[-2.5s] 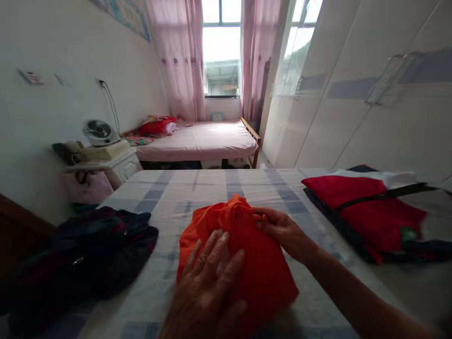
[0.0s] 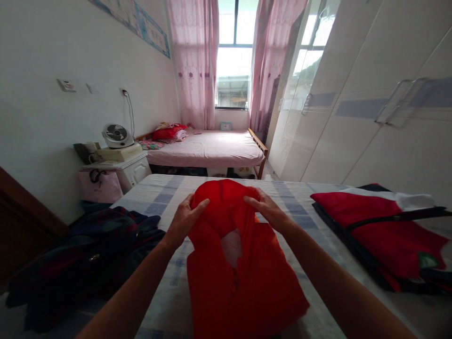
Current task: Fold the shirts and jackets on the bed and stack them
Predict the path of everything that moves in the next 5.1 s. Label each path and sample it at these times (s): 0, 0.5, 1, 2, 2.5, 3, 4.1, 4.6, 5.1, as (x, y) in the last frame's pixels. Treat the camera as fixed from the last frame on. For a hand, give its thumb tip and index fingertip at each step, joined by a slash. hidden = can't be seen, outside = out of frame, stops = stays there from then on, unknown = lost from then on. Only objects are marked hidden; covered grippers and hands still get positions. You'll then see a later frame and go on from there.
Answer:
orange jacket: (242, 264) (242, 261) (243, 273) (243, 271) (243, 278) (244, 281) (291, 241) (312, 223) (334, 205)
left hand: (207, 200)/(205, 196) (205, 223)/(207, 205) (205, 212)/(204, 208) (214, 215)/(211, 222) (231, 249)/(233, 228) (205, 260)/(198, 238) unknown
right hand: (246, 197)/(243, 189) (246, 209)/(240, 197) (246, 214)/(245, 217) (259, 212)/(254, 214) (244, 233)/(238, 222) (270, 247)/(268, 229) (323, 227)/(304, 219) unknown

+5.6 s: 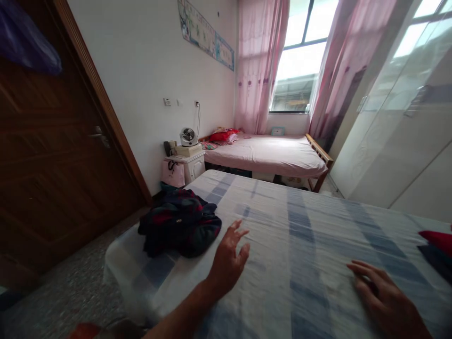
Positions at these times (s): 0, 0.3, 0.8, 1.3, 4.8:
dark plaid shirt: (182, 223) (183, 222) (236, 229) (298, 280) (263, 248)
left hand: (246, 243)/(249, 230) (185, 224)/(180, 211) (303, 238)/(300, 211) (245, 273)/(248, 243) (208, 201)/(206, 201)
right hand: (355, 278)/(346, 267) (351, 279)/(341, 270) (352, 280)/(341, 270) (370, 274)/(350, 266) (353, 231)/(353, 233)

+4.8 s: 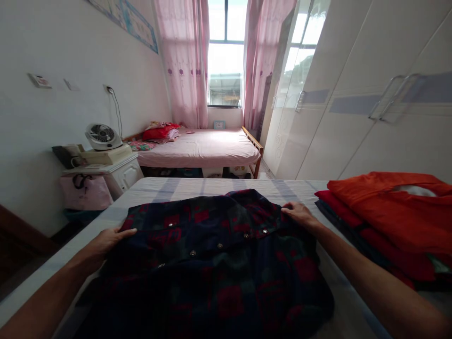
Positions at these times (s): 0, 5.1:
dark plaid shirt: (215, 259) (224, 239)
right hand: (282, 206)/(283, 207) (316, 264)/(315, 251)

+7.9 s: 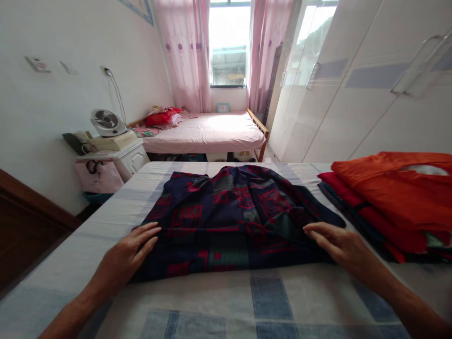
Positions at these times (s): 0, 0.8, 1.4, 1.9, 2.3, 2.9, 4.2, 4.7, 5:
left hand: (157, 240)/(163, 228) (154, 194)/(152, 193) (170, 238)/(175, 226) (176, 228)/(180, 212) (199, 206)/(194, 192) (190, 219)/(198, 209) (252, 195)/(248, 196) (179, 226)/(174, 221) (173, 217)/(171, 206)
right hand: (309, 232)/(301, 230) (283, 207)/(281, 201) (291, 187)/(289, 189) unknown

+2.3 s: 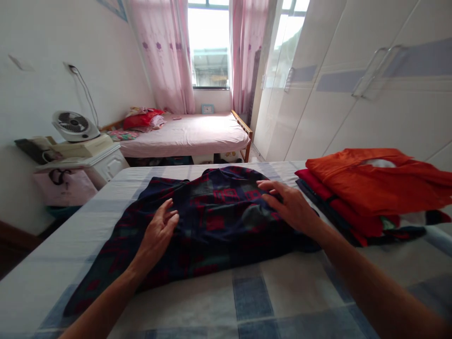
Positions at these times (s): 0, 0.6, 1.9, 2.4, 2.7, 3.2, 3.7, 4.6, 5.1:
left hand: (178, 213)/(173, 198) (166, 229)/(176, 217) (234, 196)/(231, 198) (157, 236)/(152, 231) (146, 228)/(146, 216) (158, 247)/(151, 231) (145, 254)/(141, 237) (137, 239)/(144, 233) (157, 184)/(155, 180)
right hand: (265, 196)/(258, 188) (290, 228)/(283, 227) (287, 241)/(280, 242) (282, 235)/(275, 230) (281, 236)/(278, 234) (279, 237)/(274, 235) (283, 225)/(275, 224) (265, 210)/(261, 210) (254, 175)/(259, 172)

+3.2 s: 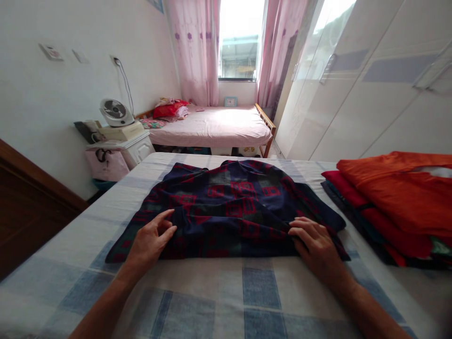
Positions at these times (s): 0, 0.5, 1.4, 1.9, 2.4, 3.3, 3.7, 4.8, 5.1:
dark plaid shirt: (230, 212) (228, 211) (225, 213) (225, 215) (219, 207) (225, 207) (222, 208) (218, 222) (223, 221)
left hand: (178, 224)/(172, 209) (167, 227)/(164, 213) (161, 214)/(167, 210) (179, 169)/(178, 166) (156, 157)/(158, 159) (171, 168)/(173, 170) (180, 179)/(184, 172) (155, 185)/(159, 180) (163, 184)/(164, 185)
right hand: (295, 236)/(290, 233) (301, 224)/(292, 222) (283, 206)/(278, 206) (273, 171)/(279, 169) (287, 161)/(282, 163) (279, 158)/(276, 158) (266, 166)/(266, 166) (269, 181)/(267, 177) (272, 187)/(271, 186)

